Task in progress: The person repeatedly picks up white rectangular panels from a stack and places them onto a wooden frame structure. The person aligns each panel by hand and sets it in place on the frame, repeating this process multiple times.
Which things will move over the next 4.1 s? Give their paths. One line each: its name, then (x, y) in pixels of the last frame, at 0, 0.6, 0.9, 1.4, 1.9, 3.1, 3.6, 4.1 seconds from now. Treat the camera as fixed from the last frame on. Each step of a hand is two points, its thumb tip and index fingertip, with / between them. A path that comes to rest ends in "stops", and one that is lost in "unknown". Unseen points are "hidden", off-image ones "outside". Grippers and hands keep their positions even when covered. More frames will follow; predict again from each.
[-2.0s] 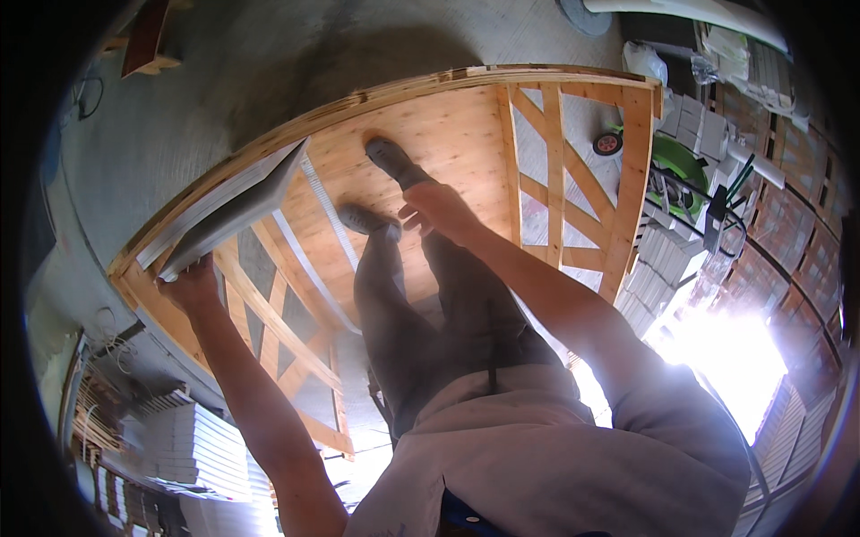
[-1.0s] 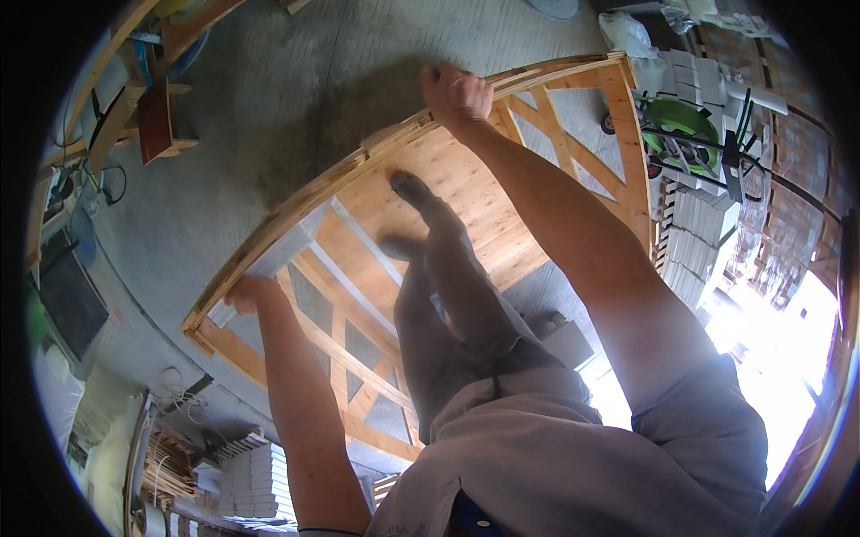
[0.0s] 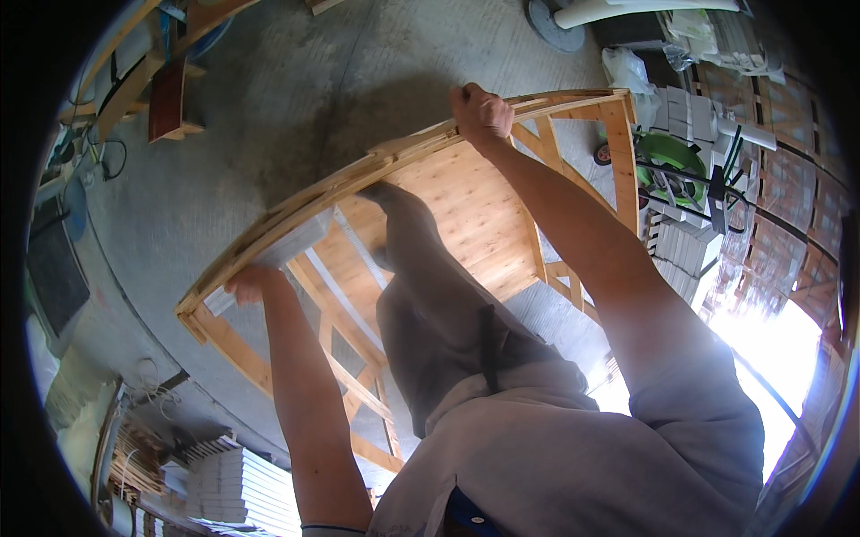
left hand: (244, 270)/(239, 288) (238, 270)/(242, 288) (238, 270)/(242, 285) (234, 273)/(242, 287) (229, 278)/(246, 287) (243, 270)/(235, 288) (232, 274)/(240, 287) (223, 304)/(234, 289)

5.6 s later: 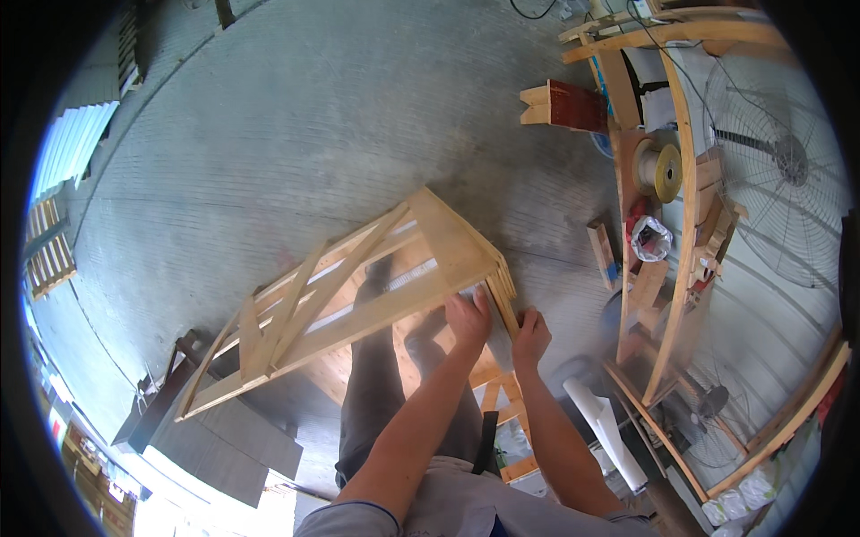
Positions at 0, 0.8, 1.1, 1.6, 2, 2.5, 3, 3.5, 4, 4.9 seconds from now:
white marble panels: (492, 329) (464, 288) (470, 290) (467, 285) (480, 261) (480, 249) (470, 277) (475, 285) (469, 273) (468, 271)
left hand: (479, 288)/(454, 277) (488, 282)/(460, 274) (488, 290)/(465, 280) (493, 289)/(474, 277) (497, 285)/(476, 276) (498, 283)/(478, 274) (492, 295)/(467, 282) (485, 304)/(465, 291) (478, 298)/(458, 285) (485, 307)/(468, 292)
right hand: (534, 309)/(522, 315) (531, 303)/(535, 307) (546, 293)/(535, 297) (551, 293)/(541, 294) (565, 274)/(560, 268) (562, 273)/(567, 266) (545, 285)/(548, 282) (539, 297)/(529, 299) (531, 293)/(522, 297) (538, 296)/(532, 297)

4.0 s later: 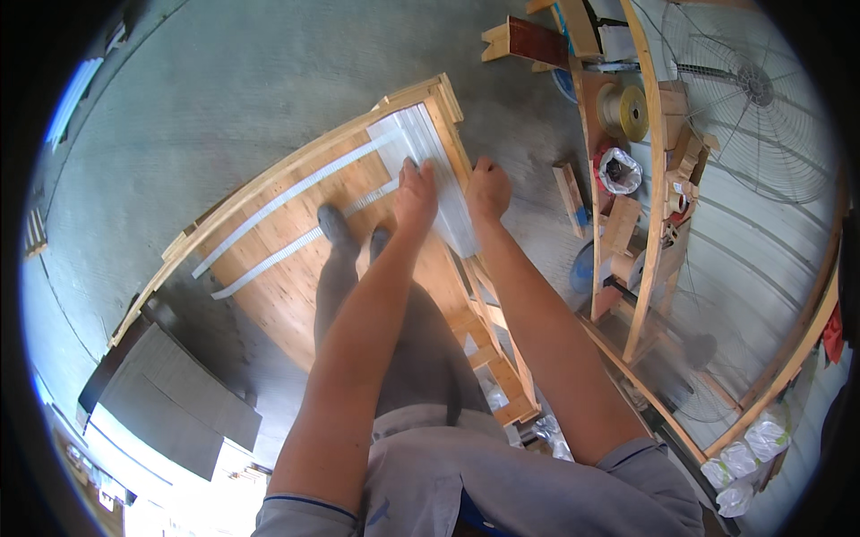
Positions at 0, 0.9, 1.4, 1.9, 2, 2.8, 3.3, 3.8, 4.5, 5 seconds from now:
left hand: (428, 165)/(408, 162) (436, 173)/(419, 170) (372, 231)/(368, 225) (266, 344)/(268, 348) (258, 346)/(259, 350) (190, 394)/(190, 396) (169, 408)/(168, 405) (217, 452)/(215, 448) (202, 471)/(207, 460) (196, 463)/(198, 455)
right hand: (487, 158)/(478, 172) (495, 159)/(490, 171) (494, 148)/(487, 160) (444, 219)/(450, 203) (448, 214)/(452, 198) (298, 426)/(301, 425) (294, 412)/(293, 408) (271, 403)/(272, 397) (235, 423)/(237, 419) (215, 469)/(221, 464)

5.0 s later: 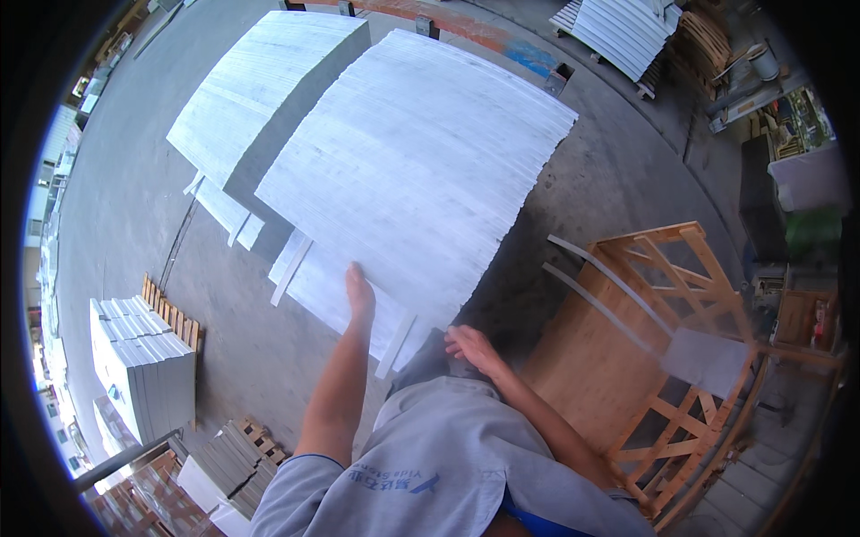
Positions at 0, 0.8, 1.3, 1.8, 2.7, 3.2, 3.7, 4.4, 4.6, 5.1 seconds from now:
left hand: (352, 265)/(361, 269) (355, 266)/(356, 266) (356, 269)/(356, 268) (345, 264)/(349, 265) (265, 194)/(268, 198) (256, 202)/(263, 204) (259, 200)/(263, 202) stops
right hand: (454, 330)/(449, 337) (438, 326)/(443, 344) (438, 328)/(442, 346) (437, 321)/(439, 345) (440, 328)/(444, 350) (435, 340)/(441, 361) (441, 330)/(438, 358) (444, 326)/(438, 357) (446, 332)/(444, 355) (445, 334)/(446, 356)

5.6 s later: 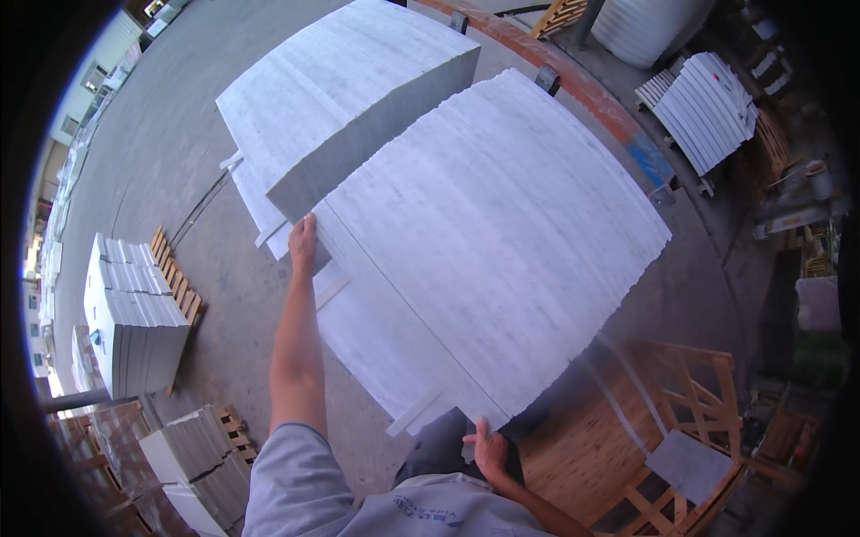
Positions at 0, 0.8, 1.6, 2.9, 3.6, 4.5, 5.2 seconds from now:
white marble panels: (387, 333) (372, 352) (362, 359) (557, 485) (594, 508) (653, 454) (648, 446)
left hand: (308, 215)/(313, 219) (280, 252)/(280, 249) (332, 332)/(331, 331) (489, 492)/(480, 469) (545, 495)/(549, 477) (633, 441)/(642, 433) (629, 427)/(623, 425)
right hand: (473, 430)/(473, 432) (460, 428)/(446, 432) (427, 409)/(418, 410) (586, 520)/(600, 507) outside/(624, 533) (646, 474)/(646, 473) (663, 458)/(655, 456)

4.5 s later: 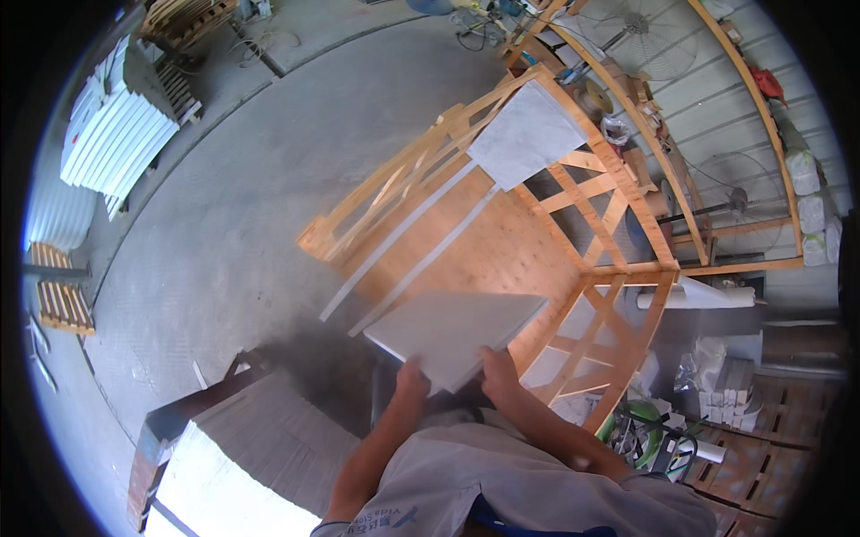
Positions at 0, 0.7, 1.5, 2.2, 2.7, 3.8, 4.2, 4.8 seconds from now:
white marble panels: (454, 333) (459, 281) (432, 299) (431, 306) (438, 288) (502, 166) (500, 159) (521, 141)
left hand: (427, 371)/(421, 351) (427, 314)/(426, 314) (385, 338)/(388, 344) (388, 365)/(396, 360) (388, 307)/(381, 309) (479, 140)/(472, 142) (470, 133)/(463, 136) (507, 110)/(499, 115)
right hand: (474, 367)/(476, 356) (473, 284)/(471, 289) (477, 290)/(473, 297) (460, 300)/(451, 305) (467, 299)/(463, 294) (510, 204)/(513, 200) (521, 192)/(515, 191) (550, 185)/(532, 179)

